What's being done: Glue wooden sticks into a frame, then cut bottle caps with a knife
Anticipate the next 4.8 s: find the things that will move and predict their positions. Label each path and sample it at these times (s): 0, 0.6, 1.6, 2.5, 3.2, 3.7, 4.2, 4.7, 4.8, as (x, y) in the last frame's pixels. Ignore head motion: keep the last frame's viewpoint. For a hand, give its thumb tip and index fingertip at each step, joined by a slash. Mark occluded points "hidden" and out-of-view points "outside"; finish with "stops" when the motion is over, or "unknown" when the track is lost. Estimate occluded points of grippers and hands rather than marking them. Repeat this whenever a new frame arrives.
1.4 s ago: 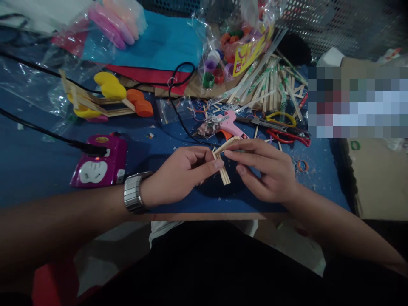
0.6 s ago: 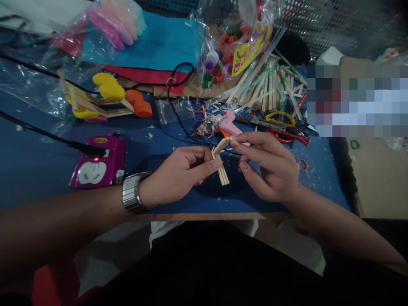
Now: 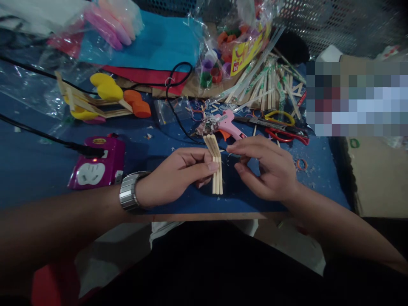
L-shaped wooden stick frame: (216, 164) (217, 168) (220, 169) (219, 160) (222, 164) (221, 163) (218, 155) (215, 153) (215, 153)
left hand: (223, 167)/(206, 177) (228, 172)/(208, 185) (227, 171)/(210, 182) (222, 164)/(209, 174) (217, 168)/(207, 178) (216, 167)/(207, 178) (218, 160)/(207, 170) stops
right hand: (236, 166)/(227, 153) (227, 191)/(224, 175) (239, 181)/(242, 181) (237, 167)/(233, 145) (233, 167)/(233, 169) (237, 170)/(239, 175) (238, 184)/(240, 191) (262, 182)/(251, 185) (256, 185)/(252, 187)

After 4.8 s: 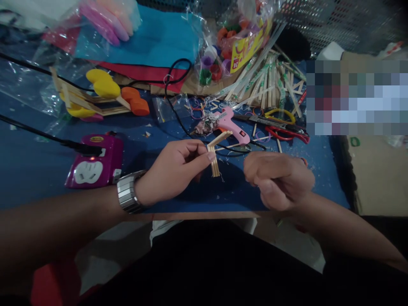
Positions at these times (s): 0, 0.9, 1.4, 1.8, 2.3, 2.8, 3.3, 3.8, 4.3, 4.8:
L-shaped wooden stick frame: (214, 151) (224, 162) (225, 163) (224, 161) (223, 160) stops
left hand: (218, 156)/(205, 167) (219, 167)/(209, 178) (219, 168)/(211, 178) (220, 166)/(210, 176) stops
right hand: (256, 184)/(252, 186) (223, 165)/(229, 163) (226, 162)/(226, 163) (230, 163)/(231, 167) (227, 161)/(232, 160) (228, 158)/(229, 161) (230, 160)/(235, 163) (229, 157)/(229, 158) (233, 159)/(235, 163) (226, 157)/(232, 160)

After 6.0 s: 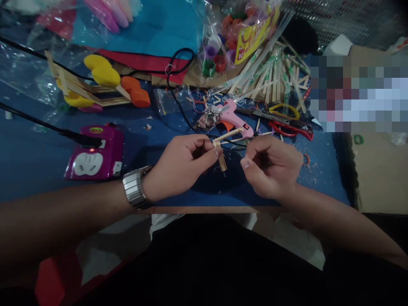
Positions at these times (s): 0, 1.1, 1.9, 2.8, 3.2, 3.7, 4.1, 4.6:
left hand: (222, 149)/(209, 162) (223, 155)/(210, 167) (223, 154)/(210, 168) (223, 155)/(210, 167) (223, 156)/(210, 167) (223, 154)/(210, 166) (224, 154)/(211, 165) (226, 157)/(215, 169)
right hand: (242, 159)/(246, 164) (238, 146)/(244, 144) (263, 144)/(265, 147) (238, 150)/(244, 149) (251, 145)/(255, 149) unknown

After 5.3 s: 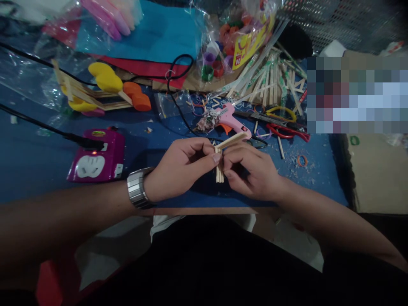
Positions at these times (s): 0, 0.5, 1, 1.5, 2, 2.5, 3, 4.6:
L-shaped wooden stick frame: (222, 152) (219, 157) (226, 121) (143, 148) (148, 146) (150, 153) (142, 156) (142, 156)
left hand: (227, 159)/(210, 167) (223, 160)/(203, 164) (229, 174)/(203, 180) (231, 232)/(198, 222) (231, 235)/(200, 224) (231, 233)/(200, 224) (232, 231)/(200, 220) (231, 223)/(200, 215)
right hand: (225, 171)/(227, 175) (215, 189)/(224, 169) (232, 142)/(234, 137) (161, 152)/(161, 151) (167, 155)/(161, 148) (167, 153)/(164, 149) (162, 146)/(160, 142) (224, 53)/(215, 50)

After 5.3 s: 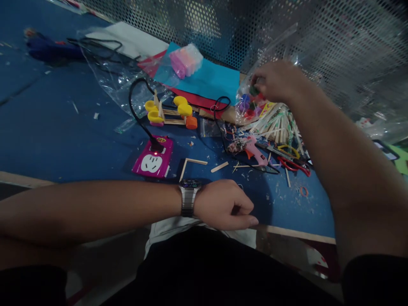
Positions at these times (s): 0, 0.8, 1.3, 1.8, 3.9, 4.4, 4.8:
green bottle cap: (254, 90) hidden hidden hidden (236, 172) stops
left hand: (259, 225)/(232, 218) (258, 225)/(232, 219) (259, 225)/(231, 219) (258, 223)/(232, 217) (256, 159)/(245, 180) stops
right hand: (255, 88)/(250, 86) (259, 112)/(254, 108) unknown

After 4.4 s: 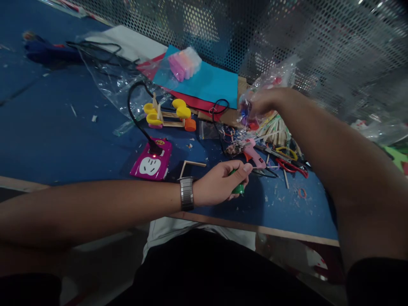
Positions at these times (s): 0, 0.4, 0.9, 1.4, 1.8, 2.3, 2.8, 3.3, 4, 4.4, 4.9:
green bottle cap: (235, 174) (234, 174) (234, 175) (234, 177) (236, 175) (235, 170) (236, 168) (242, 165) (235, 161) (236, 157) (243, 163)
green bottle cap: (239, 189) (238, 189) (238, 190) (233, 190) (234, 191) (232, 186) (230, 182) (236, 178) (231, 182) (232, 186) (234, 190)
purple bottle cap: hidden hidden (268, 90) (280, 162) (285, 157) stops
purple bottle cap: hidden hidden (278, 86) (284, 129) (288, 162) stops
black utility knife: hidden hidden hidden (267, 149) (267, 149) (270, 152) (295, 148) (255, 165) (251, 163) (246, 175) (257, 179)
left hand: (256, 162)/(244, 183) (256, 163)/(244, 183) (255, 164)/(246, 181) (245, 184)/(244, 179) (256, 170)/(246, 183) (254, 171)/(236, 170) (244, 164)/(246, 167) (248, 158)/(244, 163) (242, 164)/(236, 157) (245, 159)/(238, 153) (248, 162)/(245, 158)

